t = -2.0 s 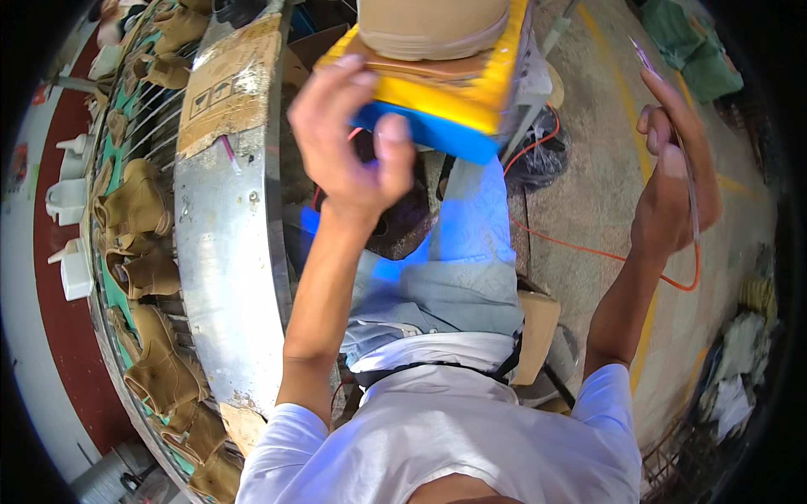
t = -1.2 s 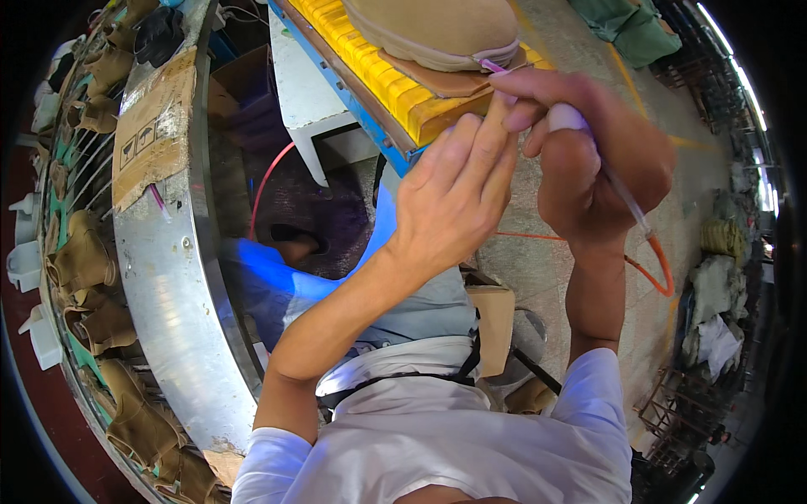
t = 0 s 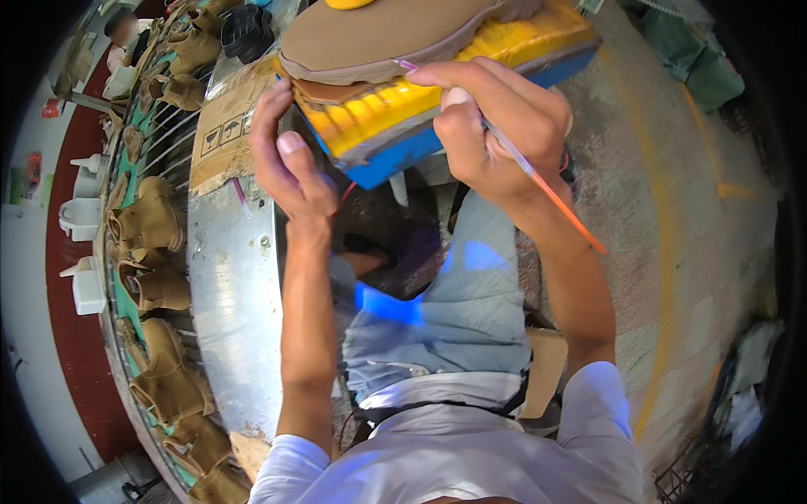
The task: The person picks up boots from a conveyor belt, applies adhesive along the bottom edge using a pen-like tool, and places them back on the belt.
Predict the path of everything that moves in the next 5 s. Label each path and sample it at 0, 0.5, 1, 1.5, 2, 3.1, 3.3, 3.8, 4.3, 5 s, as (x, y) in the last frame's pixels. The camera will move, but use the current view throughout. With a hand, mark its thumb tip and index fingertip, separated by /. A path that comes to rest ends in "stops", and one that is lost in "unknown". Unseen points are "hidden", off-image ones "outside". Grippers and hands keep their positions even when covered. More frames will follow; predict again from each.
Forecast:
pen tool with orange cord: (485, 123) (530, 72) (607, 116) (631, 142) (556, 143) (587, 111) (638, 132) (587, 102) hidden hidden
yellow and blue turntable: (429, 101) (447, 67) (458, 76) (489, 101) (436, 108) (481, 72) (484, 74) (491, 68) (450, 78) (473, 67)
tan boot: (397, 25) (397, 25) (397, 25) (397, 25) (397, 25) (397, 25) (397, 25) (397, 25) outside (193, 110)
tan rubber sole: (403, 67) (403, 67) (403, 67) (403, 67) (403, 67) (403, 67) (403, 67) (403, 67) (474, 39) (469, 9)
left hand: (290, 134)/(280, 94) (378, 78)/(291, 26) (352, 49)/(289, 10) (499, 187)/(521, 175) (332, 130)/(347, 111) (314, 46)/(328, 33) (312, 36)/(330, 24) (368, 122)/(357, 88) unknown
right hand: (464, 93)/(424, 72) (506, 52)/(491, 28) (588, 88)/(571, 67) (600, 108)/(586, 96) (536, 110)/(510, 84) (581, 86)/(566, 57) (624, 107)/(622, 81) (558, 112)/(570, 55) (503, 56)/(538, 10) (540, 58)/(577, 16)

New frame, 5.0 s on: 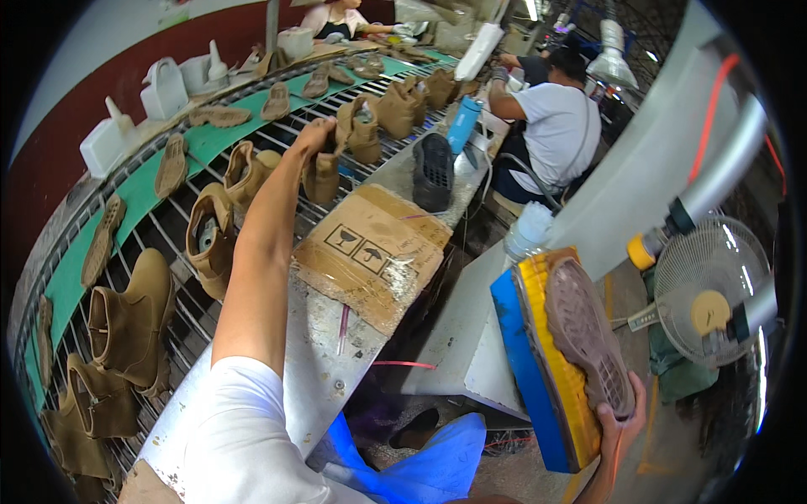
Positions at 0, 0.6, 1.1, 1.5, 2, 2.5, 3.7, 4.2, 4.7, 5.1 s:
yellow and blue turntable: (549, 359) (554, 354) (570, 354) stops
tan boot: (323, 170) (337, 149) stops
tan rubber sole: (586, 334) (302, 109) (217, 133) (217, 133) (217, 133) hidden hidden hidden hidden hidden
tan boot: (250, 174) (250, 174) (250, 174) (266, 188) (274, 182) (530, 477) (474, 497) (464, 500) (454, 501) (476, 480)
tan rubber sole: hidden hidden hidden (261, 229) (320, 300) (460, 431) (439, 475) (427, 491) (481, 448) (527, 401)
left hand: (332, 117)/(335, 128) (228, 123)/(242, 123) (285, 208)/(238, 190) (288, 222)/(253, 216) (314, 205)/(280, 181) (497, 475)/(493, 418) (467, 484)/(460, 461) (465, 485)/(461, 451) (453, 462)/(457, 438) (453, 408)/(458, 380)
right hand: (602, 401)/(634, 371) (532, 346)/(556, 296) (508, 389)/(513, 357) (476, 400)/(476, 377) (390, 371)/(421, 314) outside/(527, 479) outside outside outside outside/(488, 499)

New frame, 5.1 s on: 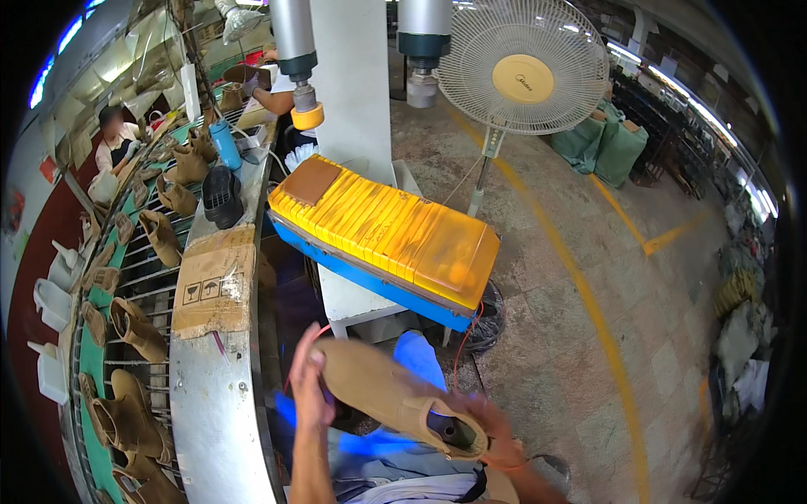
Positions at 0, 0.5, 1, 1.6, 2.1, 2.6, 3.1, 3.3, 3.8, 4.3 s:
pen tool with orange cord: hidden hidden hidden (516, 359) (501, 371) (525, 376) (453, 384) (416, 365) (406, 260) (426, 258)
yellow and blue turntable: (385, 237) (385, 237) (385, 237) (373, 354) (428, 305) (426, 317) (382, 342) (367, 333) (370, 272) (374, 263)
tan boot: (397, 397) (390, 170) (390, 175) (370, 223) stops
tan rubber sole: (383, 300) (376, 215) (375, 223) (362, 254) stops
left hand: (319, 351)/(320, 327) (307, 141)/(320, 149) (303, 148)/(315, 153) (384, 365)/(368, 350) (517, 373)/(523, 332) (481, 370)/(489, 350) (390, 377)/(397, 369) (339, 360)/(340, 354) (286, 278)/(259, 257) (318, 278)/(257, 253)
right hand: (446, 443)/(454, 403) (429, 231)/(444, 195) (431, 236)/(443, 202) (520, 358)/(497, 334) (475, 352)/(470, 331) (501, 360)/(486, 328) (434, 372)/(417, 350) (404, 348)/(378, 332) (397, 252)/(383, 238) (422, 249)/(407, 235)

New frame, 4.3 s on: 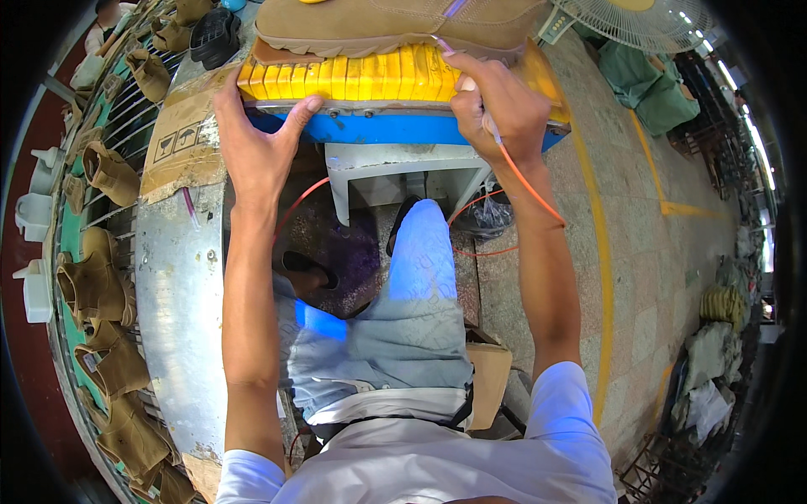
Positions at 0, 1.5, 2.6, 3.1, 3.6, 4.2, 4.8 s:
pen tool with orange cord: (473, 94) (448, 125) (544, 135) (596, 119) (507, 46) hidden hidden
yellow and blue turntable: (397, 91) (384, 111) (416, 96) (420, 87) (425, 96) (400, 87) (422, 89)
tan boot: (403, 18) (403, 18) (403, 18) (403, 18) (447, 3) (138, 79) (123, 80)
tan rubber sole: (391, 45) (391, 45) (391, 45) (391, 45) (474, 68) (384, 10) (382, 8)
left hand: (319, 101)/(243, 70) (270, 127)/(280, 104) (267, 46)/(290, 36) (299, 107)/(288, 80) outside unknown
right hand: (470, 83)/(453, 59) (432, 104)/(419, 81) (543, 118)/(526, 93) (619, 122)/(581, 77) (414, 81)/(480, 46) (484, 69)/(510, 35) (504, 73)/(535, 45)

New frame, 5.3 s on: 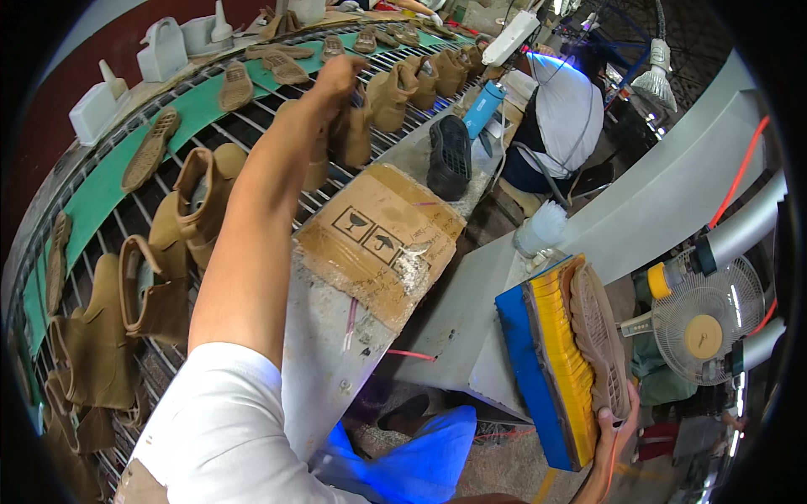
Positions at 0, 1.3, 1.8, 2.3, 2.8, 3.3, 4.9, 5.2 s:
pen tool with orange cord: hidden (463, 459) (454, 429) hidden hidden hidden hidden hidden
tan boot: (208, 195) hidden (267, 158) (530, 481) (493, 467) (464, 484) (454, 487) (451, 490)
tan rubber sole: hidden hidden hidden (448, 479) (434, 457) (427, 462) (419, 492) (417, 490)
left hand: (362, 69)/(365, 64) (285, 231)/(274, 223) (267, 204)/(265, 193) (440, 462)/(511, 403) (441, 436)/(463, 435) (436, 440)/(458, 445) (469, 464)/(465, 437) (459, 469)/(460, 437)
right hand: (605, 407)/(630, 383) (447, 479)/(435, 460) (401, 471)/(438, 424) outside/(498, 488) (471, 499)/(493, 484) outside/(476, 502) outside outside

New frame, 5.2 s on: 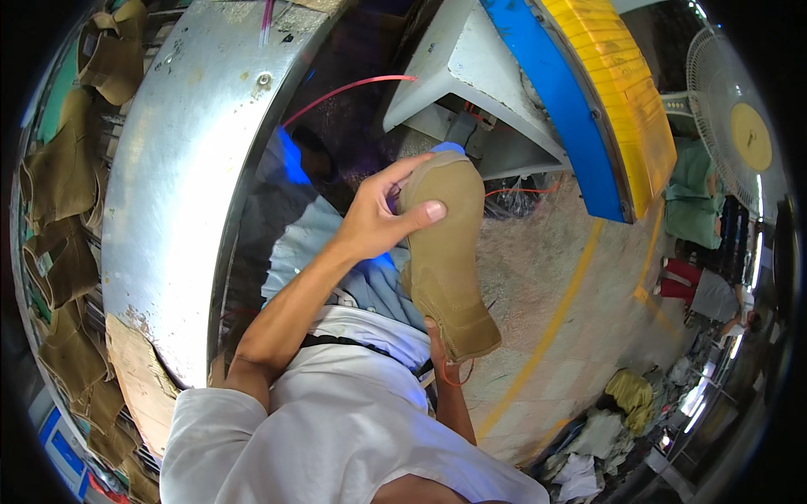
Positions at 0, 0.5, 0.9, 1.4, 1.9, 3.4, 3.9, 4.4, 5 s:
pen tool with orange cord: hidden (478, 320) hidden hidden hidden (651, 327) (652, 341) (622, 313) (603, 126)
yellow and blue turntable: (599, 101) (599, 101) (599, 101) (599, 101) (599, 101) (553, 131) (534, 138) (494, 113) (530, 70)
tan boot: (448, 252) (430, 250) (517, 190) (635, 31) (623, 27) (670, 196) stops
tan rubber sole: (403, 258) (392, 150) (481, 93) (586, 43) (576, 44) (647, 203) stops
left hand: (441, 206)/(437, 161) (420, 185)/(429, 151) (473, 24)/(475, 6) outside outside (581, 280)/(607, 261) (558, 258)/(596, 247) (504, 182)/(564, 181) outside
right hand: (424, 319)/(446, 299) (435, 316)/(458, 292) (543, 273)/(553, 240) (635, 122)/(656, 106) (649, 121)/(652, 103) (662, 302)/(662, 269) (664, 322)/(662, 269) (633, 282)/(633, 236) (592, 105)/(610, 77)

